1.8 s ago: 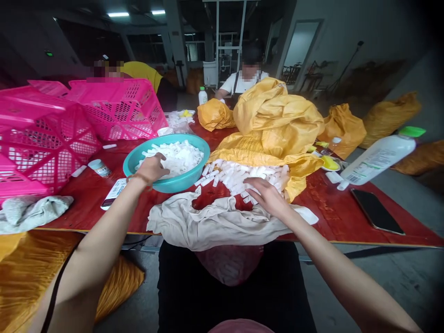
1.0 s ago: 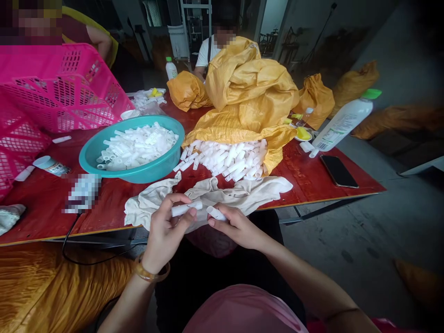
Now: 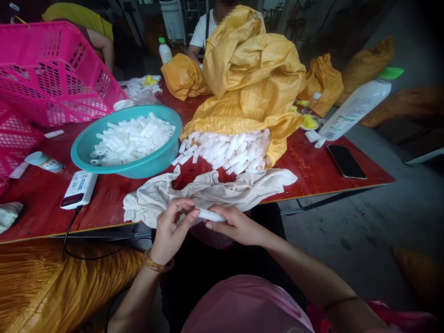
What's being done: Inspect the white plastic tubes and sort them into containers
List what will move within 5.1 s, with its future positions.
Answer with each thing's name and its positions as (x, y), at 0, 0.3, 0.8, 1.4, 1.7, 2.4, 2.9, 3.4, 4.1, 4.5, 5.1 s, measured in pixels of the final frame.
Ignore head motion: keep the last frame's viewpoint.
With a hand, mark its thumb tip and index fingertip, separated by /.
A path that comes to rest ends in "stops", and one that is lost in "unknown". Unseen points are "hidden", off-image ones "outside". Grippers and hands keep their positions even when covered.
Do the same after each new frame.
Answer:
white plastic tube: (212, 216) (208, 207) (214, 211) (214, 223) (222, 229) hidden hidden hidden hidden hidden hidden
white plastic tube: hidden hidden hidden hidden hidden hidden (221, 194) (218, 208) (221, 210) hidden hidden
left hand: (195, 211)/(191, 206) (200, 201)/(198, 219) (205, 213)/(208, 216) (208, 229)/(213, 222) (203, 224)/(209, 208) (133, 149)/(127, 147) (185, 191)/(185, 182) (208, 209)/(211, 197) (217, 220)/(220, 213) (179, 194)/(182, 185) (138, 152)/(137, 149)
right hand: (207, 225)/(207, 223) (213, 212)/(207, 209) (212, 218)/(208, 218) (217, 224)/(210, 228) (225, 236)/(217, 223) (243, 152)/(244, 146) (218, 201)/(214, 198) (215, 220)/(214, 219) (218, 218)/(213, 217) (231, 192)/(223, 187) (238, 147)/(237, 142)

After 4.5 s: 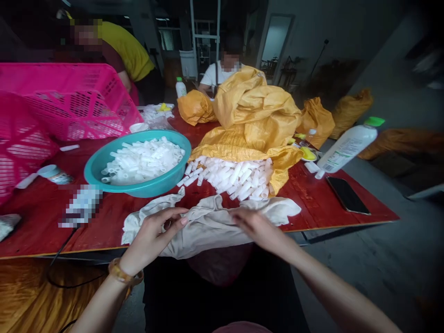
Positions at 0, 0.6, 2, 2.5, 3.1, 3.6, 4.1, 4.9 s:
white plastic tube: hidden hidden (230, 234) (230, 239) (227, 243) (215, 264) hidden hidden
left hand: (186, 219)/(190, 209) (150, 172)/(149, 169) (227, 237)/(228, 225) (216, 240)/(222, 241) (221, 255)/(225, 243) (215, 233)/(227, 224) (143, 177)/(145, 174) (175, 196)/(174, 194)
right hand: (237, 220)/(228, 214) (245, 175)/(244, 170) (232, 239)/(228, 235) (228, 252)/(223, 250) (225, 253)/(220, 252) (212, 275)/(204, 272) unknown

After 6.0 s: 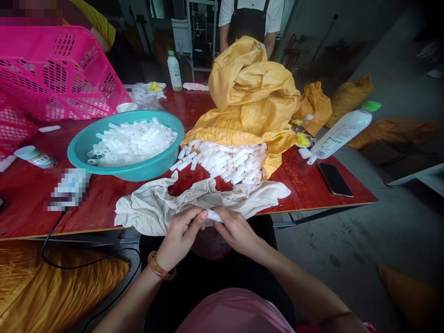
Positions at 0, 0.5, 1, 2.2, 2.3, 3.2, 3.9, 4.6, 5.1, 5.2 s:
white plastic tube: (214, 216) (213, 234) hidden hidden hidden hidden hidden hidden hidden hidden
white plastic tube: hidden hidden hidden (227, 206) (225, 209) (216, 218) hidden hidden hidden hidden
translucent white plastic tube: hidden hidden hidden hidden hidden hidden hidden hidden (169, 172) (197, 194)
white plastic tube: hidden hidden hidden hidden hidden hidden hidden hidden (223, 190) (221, 201)
left hand: (204, 214)/(202, 227) (178, 202)/(184, 197) (131, 155)/(136, 153) (199, 203)/(200, 194) (199, 208)/(202, 198) unknown
right hand: (214, 221)/(209, 218) (222, 236)/(212, 220) (235, 170)/(230, 165) (218, 212)/(216, 211) (216, 216)/(215, 215) (215, 225)/(212, 220) (230, 218)/(222, 209) (234, 182)/(231, 177) (223, 198)/(221, 198) (220, 208)/(217, 209)

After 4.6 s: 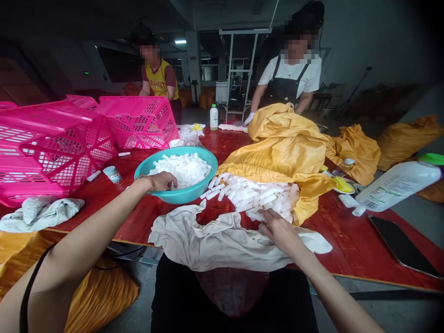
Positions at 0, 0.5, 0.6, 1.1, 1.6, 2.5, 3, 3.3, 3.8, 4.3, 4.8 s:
translucent white plastic tube: hidden (207, 202) (229, 227) hidden hidden hidden hidden hidden hidden hidden hidden
white plastic tube: hidden (252, 227) (250, 239) (240, 251) (242, 252) (240, 271) hidden hidden hidden hidden hidden
translucent white plastic tube: hidden hidden hidden hidden hidden hidden hidden hidden (226, 236) (231, 250) hidden
white plastic tube: hidden hidden hidden hidden hidden hidden hidden hidden (245, 236) (249, 257) (244, 260)
left hand: (171, 191)/(176, 189) (201, 200)/(198, 195) (222, 224)/(220, 216) (234, 252)/(236, 244) (232, 251)/(234, 258) (236, 276)/(235, 290) (183, 194)/(187, 191) (165, 181)/(165, 178) (220, 235)/(219, 230) (239, 250)/(235, 247) (233, 253)/(233, 258)
right hand: (263, 220)/(260, 214) (252, 236)/(249, 235) (248, 246)/(245, 247) (244, 259)/(236, 255) (242, 264)/(238, 261) (236, 279)/(234, 281) (267, 227)/(256, 223) (263, 213)/(258, 207) (241, 243)/(239, 242) (243, 265)/(239, 264) (241, 268)/(239, 270)

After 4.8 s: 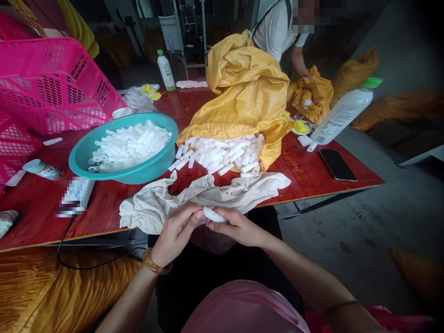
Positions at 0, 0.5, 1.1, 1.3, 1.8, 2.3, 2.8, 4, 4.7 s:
white plastic tube: (214, 216) (214, 216) (214, 237) (209, 232) (211, 235) (213, 241) (211, 239) hidden hidden
white plastic tube: hidden hidden hidden hidden hidden hidden hidden (236, 170) (211, 212)
left hand: (201, 213)/(203, 217) (202, 218)/(205, 226) (206, 232)/(207, 233) (206, 234)/(203, 234) (210, 238)/(206, 236) (205, 236)/(206, 236) (203, 235)/(205, 233) (134, 157)/(126, 157) (189, 205)/(196, 199)
right hand: (211, 223)/(211, 225) (213, 222)/(209, 223) (210, 228)/(213, 234) (207, 230)/(215, 233) (209, 236)/(216, 238) (209, 228)/(212, 236) (207, 231)/(211, 237) (240, 170)/(237, 164) (204, 222)/(204, 222)

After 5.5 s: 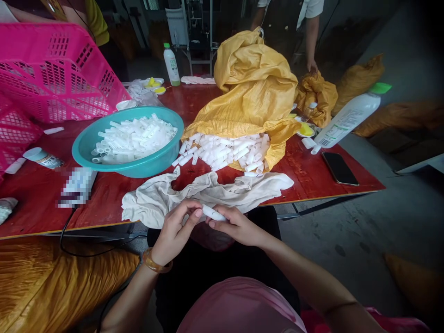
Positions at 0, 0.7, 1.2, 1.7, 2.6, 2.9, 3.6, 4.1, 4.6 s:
white plastic tube: hidden hidden hidden (240, 163) (205, 193) (212, 207) (215, 215) (217, 217) (221, 233)
left hand: (201, 212)/(202, 209) (211, 227)/(216, 220) (168, 183)/(171, 180) (145, 157)/(141, 157) (199, 205)/(195, 204) (194, 203)/(193, 196) (201, 212)/(204, 210) (208, 218)/(212, 222) (213, 228)/(215, 229)
right hand: (210, 224)/(208, 225) (213, 225)/(209, 224) (254, 168)/(247, 167) (243, 168)/(248, 163) (198, 201)/(198, 199) (208, 214)/(206, 215) (213, 229)/(209, 231) (220, 229)/(219, 231) (218, 228)/(225, 231)

